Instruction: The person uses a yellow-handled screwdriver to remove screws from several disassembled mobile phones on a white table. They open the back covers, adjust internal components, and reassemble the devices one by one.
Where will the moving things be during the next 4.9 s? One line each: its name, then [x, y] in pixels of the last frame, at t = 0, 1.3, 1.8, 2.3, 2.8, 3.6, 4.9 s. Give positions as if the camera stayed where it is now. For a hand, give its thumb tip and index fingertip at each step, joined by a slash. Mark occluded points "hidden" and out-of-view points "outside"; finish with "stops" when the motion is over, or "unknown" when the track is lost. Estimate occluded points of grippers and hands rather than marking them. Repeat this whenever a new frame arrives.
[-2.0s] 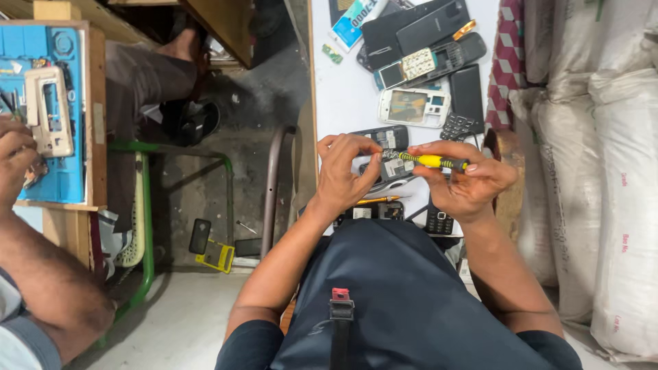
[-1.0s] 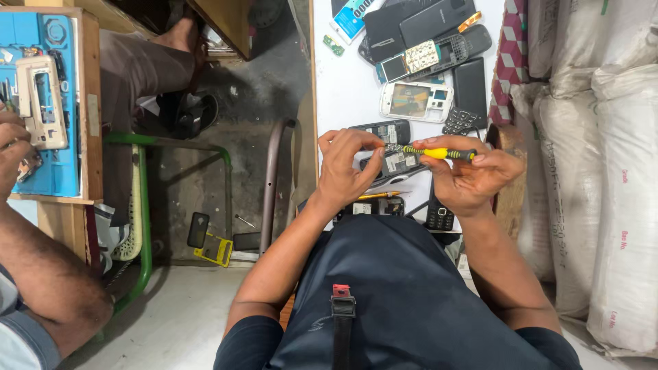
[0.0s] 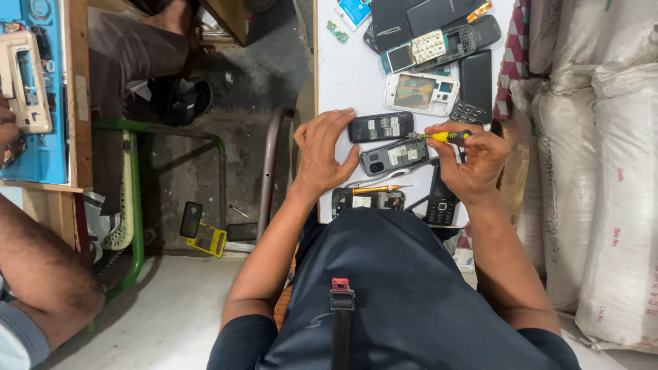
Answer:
yellow-handled screwdriver: [440, 137] [417, 146] [425, 152] [425, 150] [427, 146] [428, 134] [444, 156]
left hand: [356, 148]/[351, 114] [359, 145]/[355, 118] [360, 144]/[355, 118] [345, 142]/[356, 121] [345, 145]/[356, 123] [359, 145]/[357, 118] [384, 154]/[382, 149]
right hand: [433, 142]/[468, 138] [406, 153]/[432, 150] [404, 158]/[445, 169] [408, 148]/[442, 154] [418, 149]/[448, 155] [418, 136]/[456, 133] [425, 155]/[481, 159]

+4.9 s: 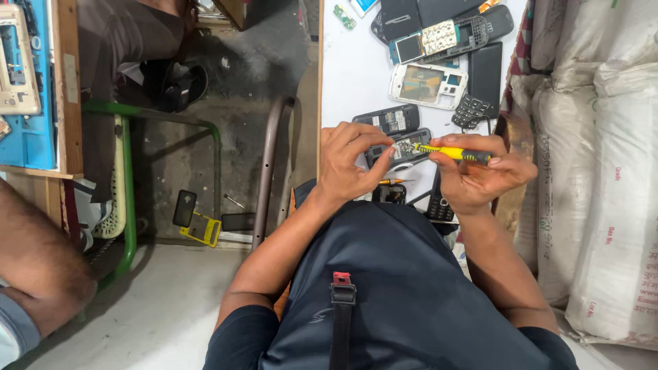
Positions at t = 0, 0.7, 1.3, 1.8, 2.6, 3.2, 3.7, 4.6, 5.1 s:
yellow-handled screwdriver: [451, 153] [459, 161] [457, 163] [454, 162] [440, 111] [461, 106] [470, 102] [434, 107] [431, 108]
left hand: [390, 149]/[388, 144] [387, 148]/[392, 147] [388, 147]/[395, 147] [388, 146]/[393, 139] [343, 123]/[339, 121] [352, 121]/[348, 120] [406, 109]/[405, 90] [380, 122]/[382, 115] [382, 121]/[384, 114]
right hand: [432, 152]/[490, 158] [439, 158]/[503, 169] [439, 157]/[498, 170] [435, 157]/[494, 167] [427, 115]/[474, 107] [452, 107]/[494, 106] [460, 103]/[505, 104] [427, 112]/[460, 106] [422, 112]/[455, 104]

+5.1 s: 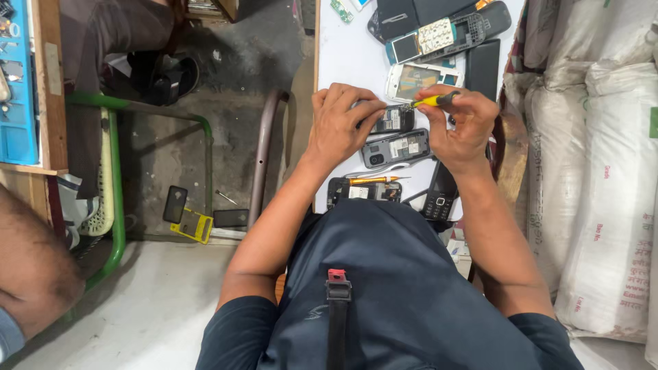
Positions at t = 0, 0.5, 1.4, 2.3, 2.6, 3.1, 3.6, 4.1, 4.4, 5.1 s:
yellow-handled screwdriver: [431, 101] [421, 115] [422, 114] [423, 110] [415, 99] [429, 101] [453, 98] [447, 96] [422, 100] [412, 103]
blue and white glue tube: [360, 3] [360, 3] [360, 3] outside outside stops
left hand: [381, 114]/[383, 107] [395, 100]/[394, 81] [420, 64]/[433, 16] outside [380, 102]/[389, 96] [390, 121]/[395, 108] [392, 123]/[394, 108] [395, 90]/[406, 80] [378, 121]/[374, 100] [374, 120]/[370, 105]
right hand: [422, 105]/[455, 97] [413, 116]/[439, 116] [414, 114]/[440, 112] [419, 114]/[444, 106] [416, 105]/[430, 94] [420, 100]/[448, 92] [439, 103]/[488, 93] [431, 103]/[479, 91] [413, 107]/[443, 95] [405, 109]/[429, 99]

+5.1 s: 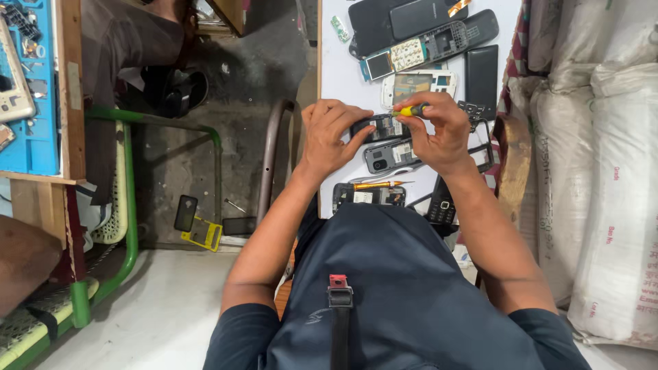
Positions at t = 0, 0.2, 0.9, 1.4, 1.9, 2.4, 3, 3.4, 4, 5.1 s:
yellow-handled screwdriver: [408, 111] [406, 112] [387, 123] [390, 119] [391, 124] [391, 117] [389, 119] [391, 114] [414, 104] [404, 110]
left hand: [372, 127]/[368, 114] [373, 128]/[368, 115] [377, 128]/[374, 115] [384, 130]/[378, 117] [384, 130]/[382, 116] [382, 133]/[379, 118] [375, 134]/[371, 121] [380, 123]/[378, 104] stops
right hand: [402, 117]/[423, 107] [400, 118]/[420, 107] [385, 123]/[397, 118] [393, 130]/[404, 119] [387, 126]/[403, 118] [395, 127]/[406, 115] [389, 115]/[396, 106] [388, 119]/[408, 111] [409, 111]/[440, 100] [401, 114]/[425, 108]

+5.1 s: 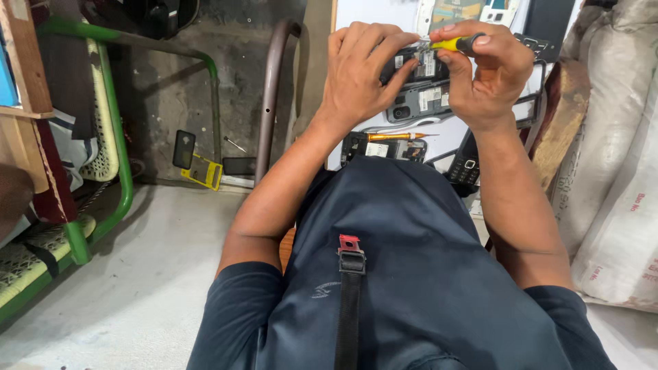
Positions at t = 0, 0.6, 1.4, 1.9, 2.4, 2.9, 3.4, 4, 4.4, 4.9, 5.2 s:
yellow-handled screwdriver: [449, 44] [448, 42] [441, 46] [462, 35] [454, 33] [441, 56] [442, 49] [455, 38] [481, 30] [495, 43] [553, 39]
left hand: [413, 61]/[414, 36] [413, 61]/[414, 36] [413, 63]/[411, 39] [413, 64]/[408, 40] [414, 65]/[410, 44] [413, 64]/[408, 43] [415, 65]/[410, 45] [415, 66]/[410, 45] [415, 66]/[411, 45] [423, 57]/[419, 51] [438, 15]/outside
right hand: [442, 51]/[480, 42] [440, 49]/[479, 35] [431, 55]/[473, 40] [451, 43]/[498, 30] [442, 44]/[488, 26] [429, 72]/[473, 61] [437, 49]/[482, 32] [446, 43]/[494, 26] [459, 33]/[520, 15] [474, 45]/[544, 31] [528, 35]/[612, 31]

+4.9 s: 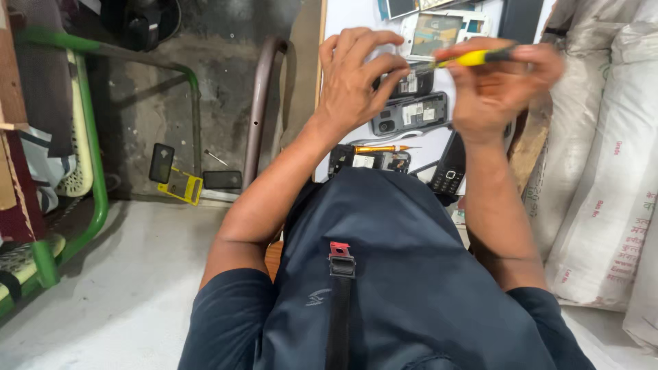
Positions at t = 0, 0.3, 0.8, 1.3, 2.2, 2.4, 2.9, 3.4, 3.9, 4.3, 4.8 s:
yellow-handled screwdriver: [472, 59] [522, 57] [447, 86] [441, 87] [389, 90] [374, 110] hidden hidden hidden hidden hidden
black phone with open back: [404, 83] [408, 76] [402, 74] [399, 76] [399, 72] [402, 73] [424, 71] [434, 70] [428, 70] [434, 69] [431, 74]
left hand: [405, 70]/[402, 64] [418, 32]/[434, 16] [373, 97]/[372, 70] [367, 101]/[370, 67] [366, 99]/[369, 61] [369, 101]/[369, 64] [381, 97]/[389, 62] [387, 96]/[390, 62] [369, 88]/[385, 55] [374, 97]/[383, 64] [375, 97]/[381, 75]
right hand: [453, 60]/[516, 49] [500, 52]/[573, 51] [432, 91]/[478, 82] [425, 92]/[470, 83] [383, 95]/[405, 84] [371, 117]/[383, 117] [388, 110]/[383, 110] [386, 113]/[394, 107] [393, 99]/[400, 97] [383, 113]/[389, 100] [390, 93]/[395, 78]

